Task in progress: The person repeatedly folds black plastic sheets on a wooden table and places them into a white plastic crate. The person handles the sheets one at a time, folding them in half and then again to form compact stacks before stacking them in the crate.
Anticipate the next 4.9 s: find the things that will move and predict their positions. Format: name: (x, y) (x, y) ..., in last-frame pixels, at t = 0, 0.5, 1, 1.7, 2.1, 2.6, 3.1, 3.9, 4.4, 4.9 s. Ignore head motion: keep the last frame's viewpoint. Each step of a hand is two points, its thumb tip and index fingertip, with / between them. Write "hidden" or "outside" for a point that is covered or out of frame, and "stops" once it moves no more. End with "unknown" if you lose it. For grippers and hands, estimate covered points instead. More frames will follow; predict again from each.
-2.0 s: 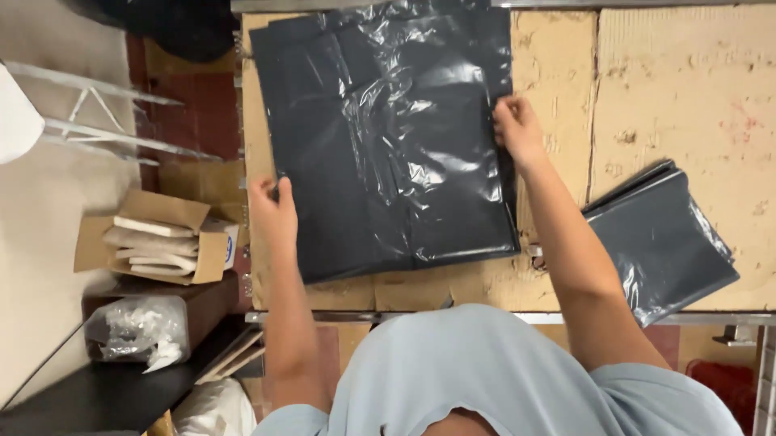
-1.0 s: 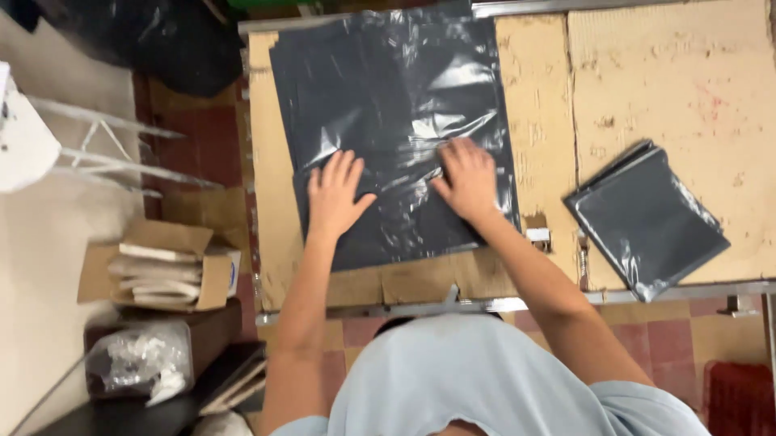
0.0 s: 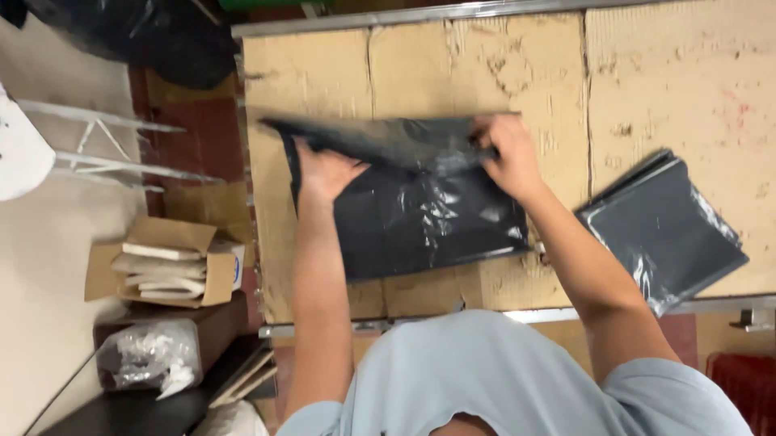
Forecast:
black plastic sheet: (406, 194) (413, 202) (409, 203) (441, 222) (463, 234) (707, 229) (671, 226) outside outside outside
left hand: (295, 130)/(354, 133) (330, 181)/(295, 167) (371, 234)/(334, 197) (364, 211)/(374, 211) (424, 225)/(409, 218) (662, 183)/(630, 168) (645, 188)/(619, 162) outside outside outside
right hand: (478, 150)/(484, 143) (504, 196)/(494, 189) (474, 172)/(491, 135) (475, 265)/(467, 272) (484, 264)/(489, 257) (742, 281)/(741, 294) (704, 274)/(738, 267) outside outside outside

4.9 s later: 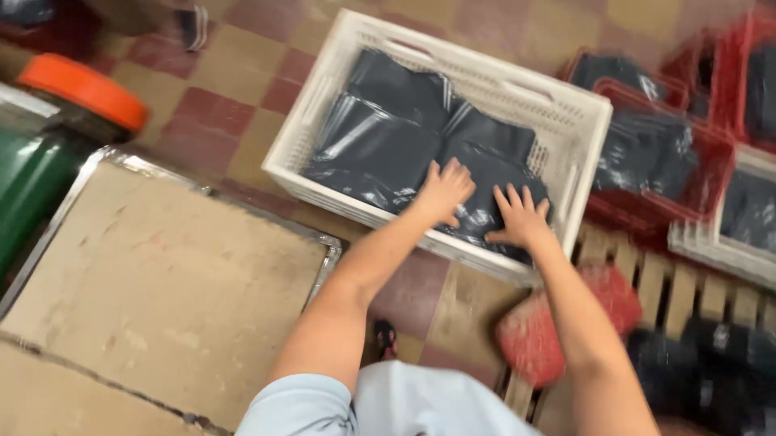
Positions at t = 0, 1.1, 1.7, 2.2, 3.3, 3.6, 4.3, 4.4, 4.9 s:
left hand: (458, 229)/(474, 181) outside outside outside outside outside outside outside outside
right hand: (487, 242)/(494, 190) (79, 334)/(87, 327) outside/(43, 272) (110, 410)/(100, 410) outside outside outside outside outside

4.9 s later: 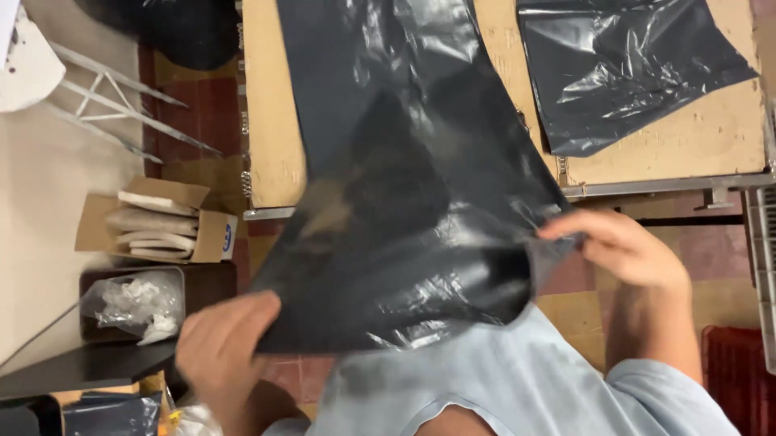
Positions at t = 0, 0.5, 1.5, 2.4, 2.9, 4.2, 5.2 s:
black plastic sheet: (406, 188) (373, 52) (385, 57) (382, 84) (386, 87) (415, 120) (395, 120)
black plastic sheet: (624, 70) (624, 70) (624, 70) (624, 70) (624, 70) (624, 70) outside
left hand: (263, 349)/(278, 299) (233, 13)/(250, 7) (385, 20)/(381, 20) (316, 90)/(293, 70) (361, 114)/(326, 84) (356, 106)/(348, 108) (590, 127)/(580, 78)
right hand: (581, 242)/(543, 228) (520, 29)/(516, 29) outside (434, 122)/(439, 103) (431, 64)/(452, 26) (468, 154)/(466, 146) outside

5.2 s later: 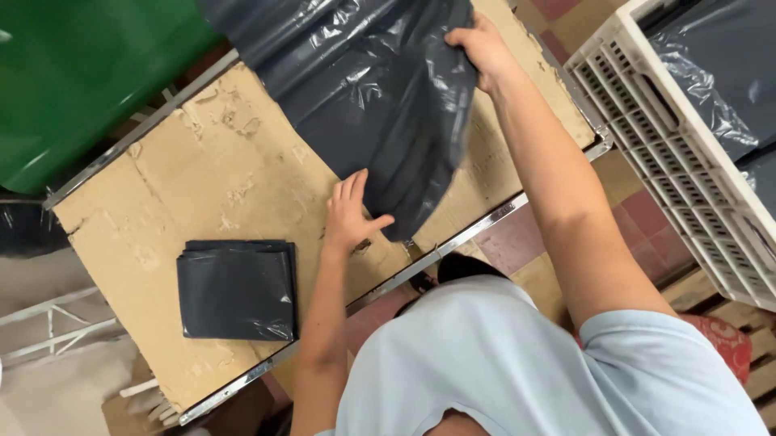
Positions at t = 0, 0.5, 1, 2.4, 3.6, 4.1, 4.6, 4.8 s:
black plastic sheet: (370, 91) (361, 84) (320, 96) (367, 111) (389, 162) (395, 176) (402, 186) (405, 191)
left hand: (395, 215)/(365, 171) (382, 178)/(370, 147) (368, 167)/(307, 169) (275, 104)/(271, 115) (293, 151)/(307, 140) (330, 245)/(324, 218) (331, 251)/(333, 248) (371, 284)/(361, 280)
right hand: (449, 38)/(451, 22) (458, 68)/(459, 67) (401, 25)/(407, 16) (436, 22)/(444, 13) (462, 128)/(463, 119) (497, 158)/(472, 146) (519, 171)/(506, 173) (519, 201)/(508, 204)

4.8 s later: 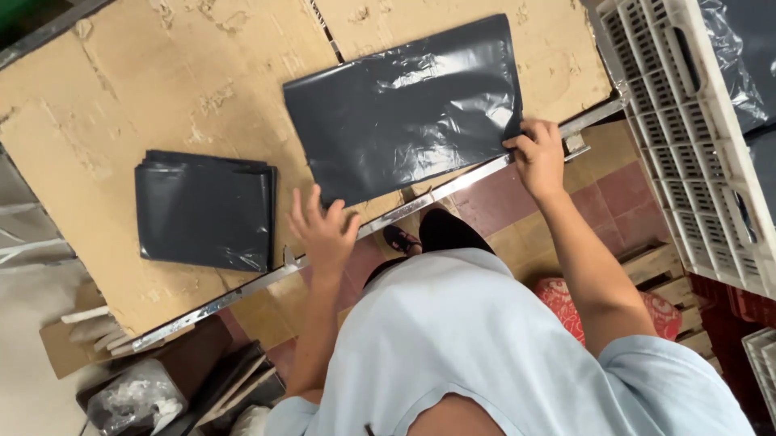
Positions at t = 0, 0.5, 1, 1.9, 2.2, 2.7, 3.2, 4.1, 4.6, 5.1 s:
black plastic sheet: (404, 109) (418, 120) (457, 80) (146, 235) (168, 225) (312, 211) outside outside outside outside
left hand: (351, 211)/(342, 204) (436, 207)/(424, 206) (418, 64)/(397, 72) (143, 201)/(125, 216) (177, 189)/(146, 183) (268, 199)/(263, 172) outside outside outside outside
right hand: (518, 142)/(507, 144) (422, 199)/(412, 181) (501, 121)/(486, 130) (243, 211)/(253, 201) (252, 223)/(264, 215) (352, 205)/(363, 143) outside outside (763, 44)/outside outside

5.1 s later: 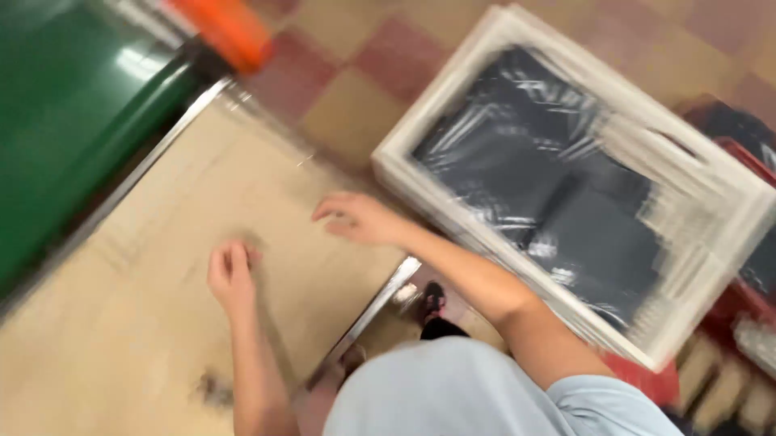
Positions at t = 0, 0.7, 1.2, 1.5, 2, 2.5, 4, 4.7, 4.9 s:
black plastic sheet: hidden hidden (55, 173) (88, 203) (198, 382) stops
left hand: (241, 249)/(244, 248) outside/(5, 405) outside outside outside outside outside outside outside
right hand: (327, 228)/(318, 218) (151, 254)/(154, 252) (95, 212)/(146, 211) (169, 245)/(182, 239) outside outside outside outside outside

